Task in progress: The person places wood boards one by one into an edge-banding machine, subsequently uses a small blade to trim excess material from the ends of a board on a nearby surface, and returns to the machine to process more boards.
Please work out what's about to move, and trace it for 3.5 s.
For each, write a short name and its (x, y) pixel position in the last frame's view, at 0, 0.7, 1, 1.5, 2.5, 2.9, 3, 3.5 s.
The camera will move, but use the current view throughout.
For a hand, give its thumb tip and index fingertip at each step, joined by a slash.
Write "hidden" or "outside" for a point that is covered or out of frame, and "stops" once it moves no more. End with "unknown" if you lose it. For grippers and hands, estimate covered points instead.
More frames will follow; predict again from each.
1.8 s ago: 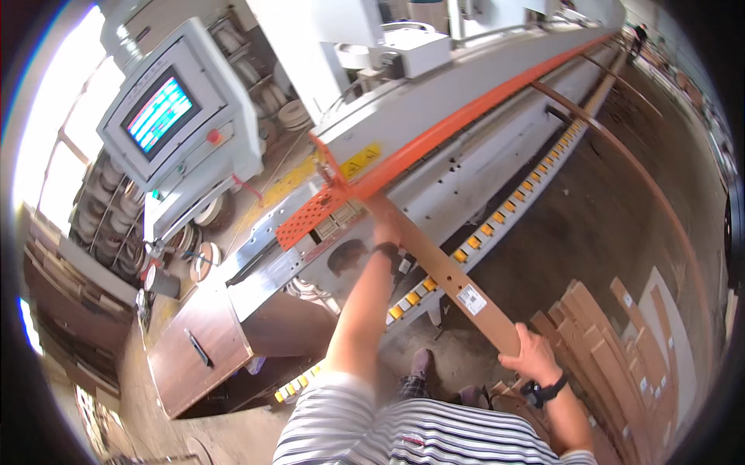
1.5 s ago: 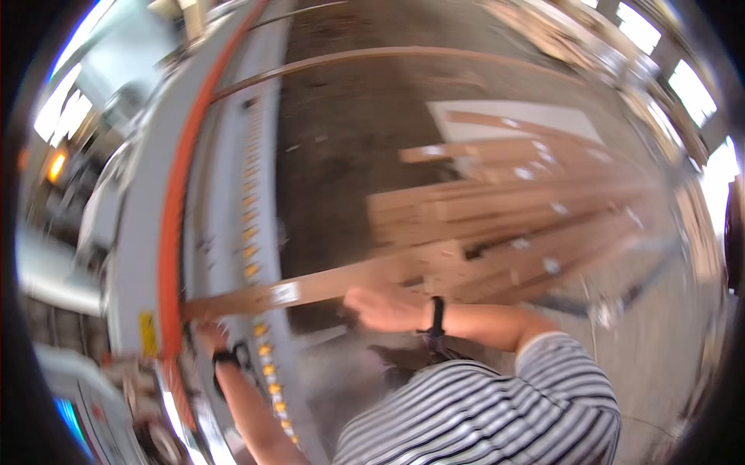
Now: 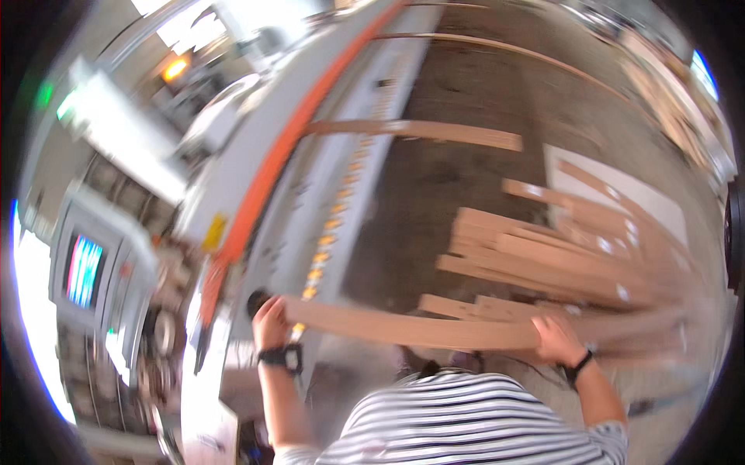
long wood board with label: (448, 335) (422, 335) (412, 336) (395, 343) (472, 290) (481, 58) stops
long wood board with label: hidden hidden hidden hidden hidden (570, 317) (570, 317) (544, 305)
left hand: (276, 301)/(281, 297) (262, 289)/(253, 304) (263, 277)/(256, 286) (255, 276)/(252, 287) (253, 250)/(255, 252) (327, 300)/(323, 291) (356, 320)/(352, 310) (393, 338)/(396, 335)
right hand: (533, 337)/(532, 323) (491, 333)/(500, 328) (458, 340)/(479, 336) (439, 350)/(461, 347) (440, 289)/(450, 279) (510, 289)/(511, 274) (512, 276)/(511, 262) (482, 310)/(483, 287)

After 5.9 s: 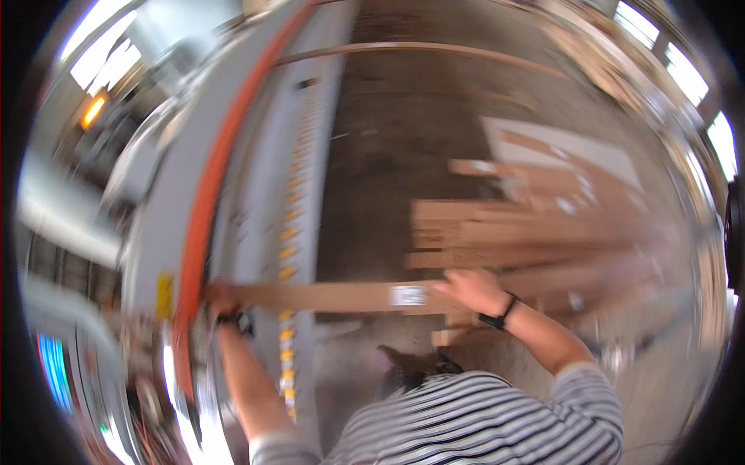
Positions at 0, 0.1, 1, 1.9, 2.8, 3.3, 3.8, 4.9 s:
long wood board with label: (466, 295) (486, 281) (452, 2) stops
long wood board with label: hidden hidden (567, 297) (484, 327) (391, 348) (384, 334) (432, 274) (451, 52)
left hand: (244, 283)/(233, 278) (236, 264)/(242, 275) (387, 312)/(386, 303) (257, 338)/(259, 329) (227, 308)/(241, 317) (229, 295)/(238, 303) (223, 279)/(228, 276) (238, 341)/(246, 340)
right hand: (441, 284)/(460, 283) (457, 291)/(465, 284) (476, 310)/(477, 297) (524, 324)/(528, 314) (430, 345)/(446, 341) (429, 327)/(446, 325) (427, 315)/(425, 307) (503, 339)/(515, 328)

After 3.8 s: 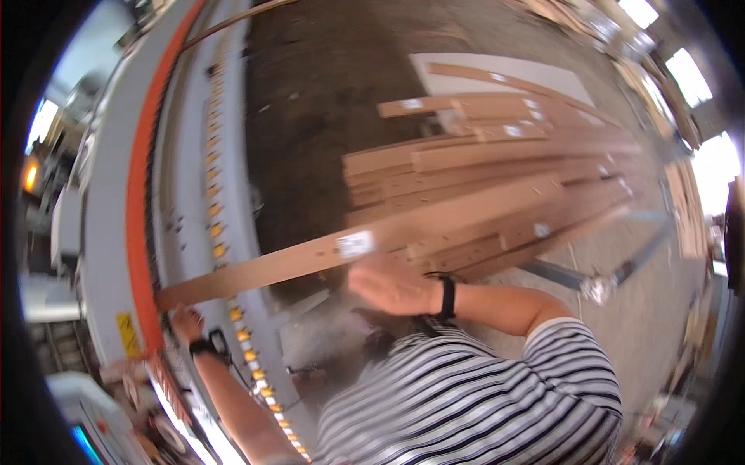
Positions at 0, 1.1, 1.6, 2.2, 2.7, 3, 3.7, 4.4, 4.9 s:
long wood board with label: (390, 231) (362, 1) stops
long wood board with label: hidden (398, 367) (356, 365) (324, 362) (357, 278) (324, 79) stops
short wood board with label: hidden hidden hidden hidden hidden (474, 260) (471, 264) (282, 345) (265, 343)
left hand: (189, 293)/(192, 288) (216, 350)/(224, 347) (210, 311)/(216, 317) (206, 312)/(213, 324) (209, 270)/(203, 273) (216, 268)/(207, 267) (387, 300)/(385, 292) (210, 339)/(216, 340) (211, 317)/(221, 318)
right hand: (374, 285)/(371, 276) (471, 291)/(484, 276) (423, 309)/(445, 297) (415, 307)/(441, 295) (405, 252)/(423, 246) (454, 274)/(451, 263) (444, 291)/(439, 268) (380, 326)/(359, 297) (351, 342)/(321, 310)

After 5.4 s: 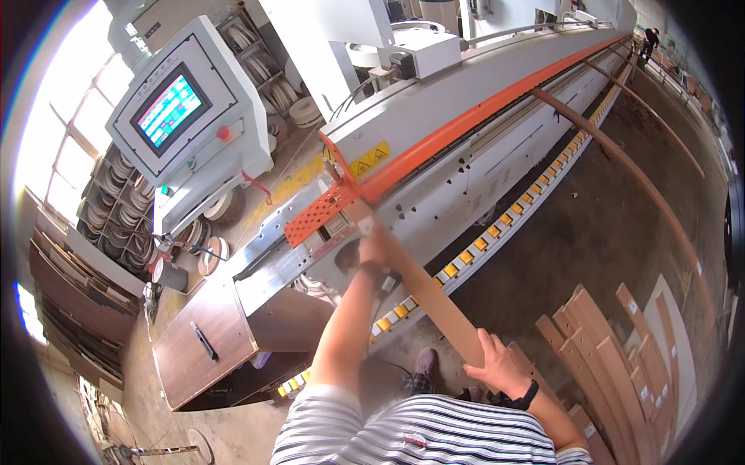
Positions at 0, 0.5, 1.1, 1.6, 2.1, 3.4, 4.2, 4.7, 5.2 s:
short wood board with label: (425, 291) (494, 273) (628, 93) stops
long wood board with holes: hidden hidden (553, 446) (528, 428) (495, 377) (499, 351) (658, 255) stops
long wood board with holes: hidden hidden hidden hidden hidden hidden (552, 442) (546, 438) (540, 423)
left hand: (381, 221)/(379, 238) (424, 206)/(421, 212) (479, 379)/(481, 365) (403, 248)/(400, 254) (394, 233)/(389, 236) (406, 213)/(405, 217) (463, 362)/(465, 357) (458, 370)/(456, 368) (483, 364)/(483, 363)
right hand: (466, 365)/(482, 327) (547, 341)/(566, 320) (507, 412)/(513, 405) (537, 463)/(549, 453) (513, 414)/(528, 403) (518, 396)/(535, 379) (516, 407)/(526, 396) (524, 408)/(523, 403) (496, 392)/(507, 370)

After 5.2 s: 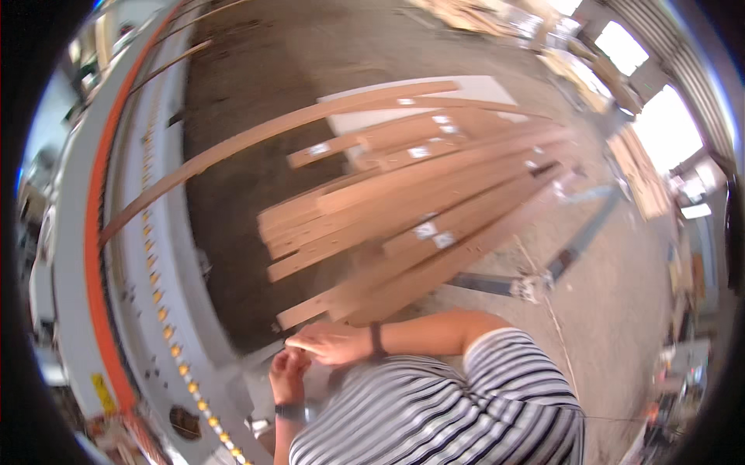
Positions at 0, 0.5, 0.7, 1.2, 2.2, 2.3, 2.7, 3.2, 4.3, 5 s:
long wood board with holes: (390, 296) (324, 351) (309, 357) (287, 368) (298, 298) (326, 268) (162, 56) stops
long wood board with label: (402, 265) (402, 265) (402, 265) (402, 265) (402, 265) (402, 265) (403, 270) (314, 347) (280, 381) (260, 376)
left hand: (290, 352)/(295, 348) (175, 385)/(181, 390) (176, 375)/(184, 386) (165, 387)/(176, 394) (154, 359)/(157, 367) (146, 332)/(159, 339) (258, 348)/(260, 345) (193, 391)/(199, 384) (163, 387)/(172, 394) (160, 380)/(167, 388)
right hand: (318, 351)/(292, 341) (413, 310)/(404, 295) (376, 340)/(369, 319) (351, 345)/(350, 328) (305, 298)/(280, 277) (344, 274)/(331, 250) (382, 281)/(370, 271) (367, 331)/(350, 305) (362, 349)/(360, 319) (356, 332)/(352, 309)

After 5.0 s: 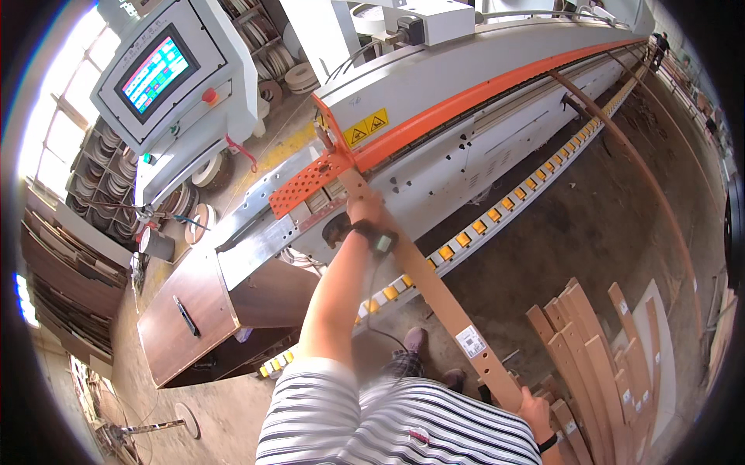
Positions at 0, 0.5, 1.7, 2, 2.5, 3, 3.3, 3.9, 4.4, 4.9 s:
long wood board with label: (483, 360) (548, 351) (676, 183) stops
long plain wood board: hidden (559, 418) (485, 394) (477, 379) (470, 365) (461, 359) (464, 358) (482, 345) (567, 357) (567, 357)
left hand: (377, 188)/(365, 193) (424, 172)/(418, 185) (373, 229)/(378, 228) (396, 220)/(387, 225) (382, 209)/(359, 210) (377, 200)/(355, 204) (378, 200)/(356, 205) (396, 190)/(374, 194) (423, 182)/(415, 176) (476, 348)/(476, 345)
right hand: (503, 406)/(521, 396) (542, 384)/(561, 371) (528, 446)/(539, 435) (508, 429)/(508, 429) (499, 395)/(508, 400) (492, 394)/(501, 400) (496, 392)/(506, 398) (518, 379)/(523, 388) (570, 394)/(576, 392) (485, 388)/(498, 378)

